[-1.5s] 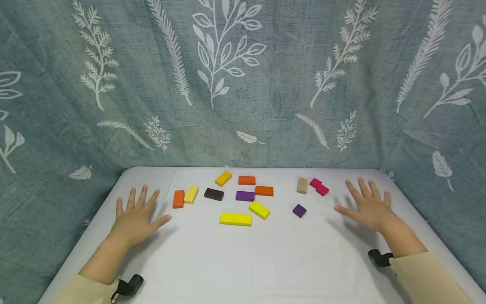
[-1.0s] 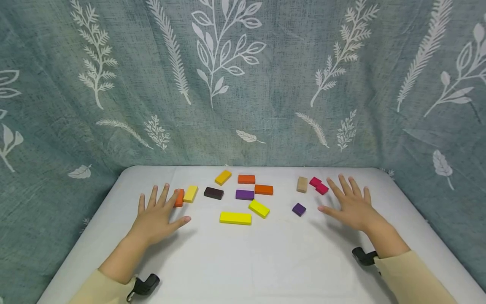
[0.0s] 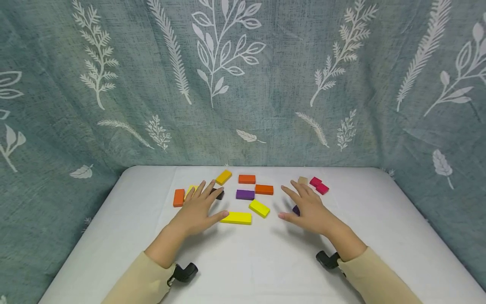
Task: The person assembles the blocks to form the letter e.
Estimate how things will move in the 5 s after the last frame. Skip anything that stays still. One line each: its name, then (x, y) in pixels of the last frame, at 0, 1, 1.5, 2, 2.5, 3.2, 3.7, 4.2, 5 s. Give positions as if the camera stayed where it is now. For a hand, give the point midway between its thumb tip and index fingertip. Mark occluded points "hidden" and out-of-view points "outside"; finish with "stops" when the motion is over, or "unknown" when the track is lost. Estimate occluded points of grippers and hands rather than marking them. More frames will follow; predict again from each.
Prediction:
long yellow block: (237, 218) (237, 218) (236, 218) (240, 218) (253, 215) (260, 212) (260, 211) (260, 206) (262, 202)
purple rectangular block: (245, 194) (245, 194) (246, 194) (246, 195) (240, 199) (234, 205) (235, 207) (237, 207) (239, 203)
left hand: (232, 198) (241, 193) (246, 191) (247, 192) (241, 197) (235, 203) (236, 205) (239, 204) (241, 200)
right hand: (284, 198) (258, 212) (252, 216) (256, 216) (269, 213) (276, 210) (275, 208) (275, 204) (276, 200)

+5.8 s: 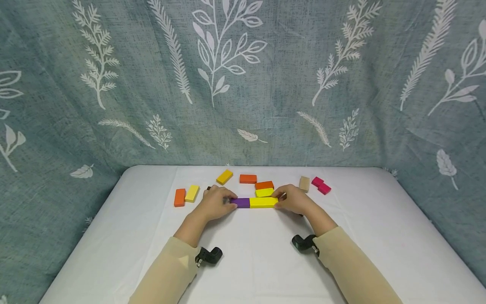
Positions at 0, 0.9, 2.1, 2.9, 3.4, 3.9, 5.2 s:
tan wooden block: (305, 183) (305, 183) hidden (303, 185) (294, 190) (286, 192) (280, 191)
left hand: (243, 200) (257, 201) stops
right hand: (278, 200) (279, 200) (285, 191) (305, 180) (296, 187) (288, 189) (281, 187)

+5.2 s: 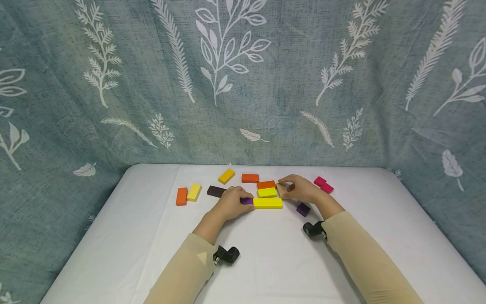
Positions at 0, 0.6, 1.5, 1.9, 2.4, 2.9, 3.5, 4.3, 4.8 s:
short bright yellow block: (267, 193) (266, 193) (259, 186) (256, 182) stops
dark orange block: (266, 184) (265, 185) (260, 178) (258, 174) (264, 178) stops
right hand: (284, 187) (273, 185) (266, 180) (265, 175) (272, 178) (281, 176) (283, 184) (276, 175) (275, 176)

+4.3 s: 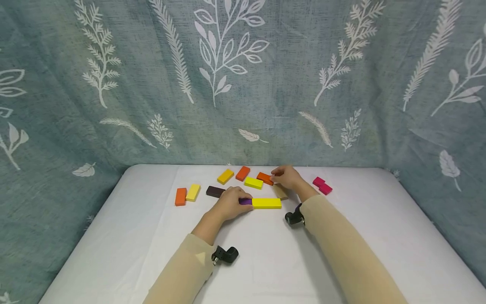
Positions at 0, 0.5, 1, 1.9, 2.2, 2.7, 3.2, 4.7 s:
right hand: (275, 175) (274, 177) (274, 177) (266, 180) (264, 184) (257, 184) (254, 181) (257, 174)

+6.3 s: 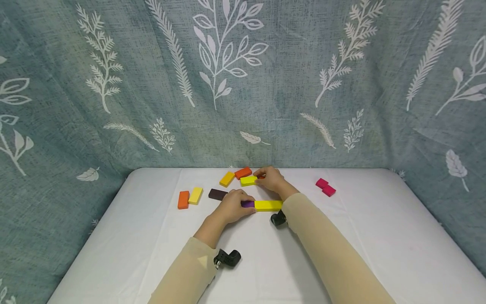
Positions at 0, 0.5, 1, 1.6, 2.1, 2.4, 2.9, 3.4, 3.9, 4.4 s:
left hand: (261, 203) (261, 203) (261, 204) (261, 204) (261, 204) (261, 204) (254, 185) (246, 173) (241, 176) (238, 175)
right hand: (260, 177) (259, 176) (264, 181) (268, 203) stops

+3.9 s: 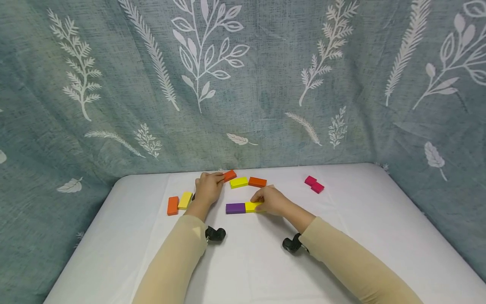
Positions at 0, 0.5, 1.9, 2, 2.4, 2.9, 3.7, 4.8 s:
orange block: (229, 176) (224, 178) (223, 189) stops
left hand: (231, 177) (227, 177) (228, 187) (229, 187) (229, 187) (229, 186) (229, 186) (218, 198)

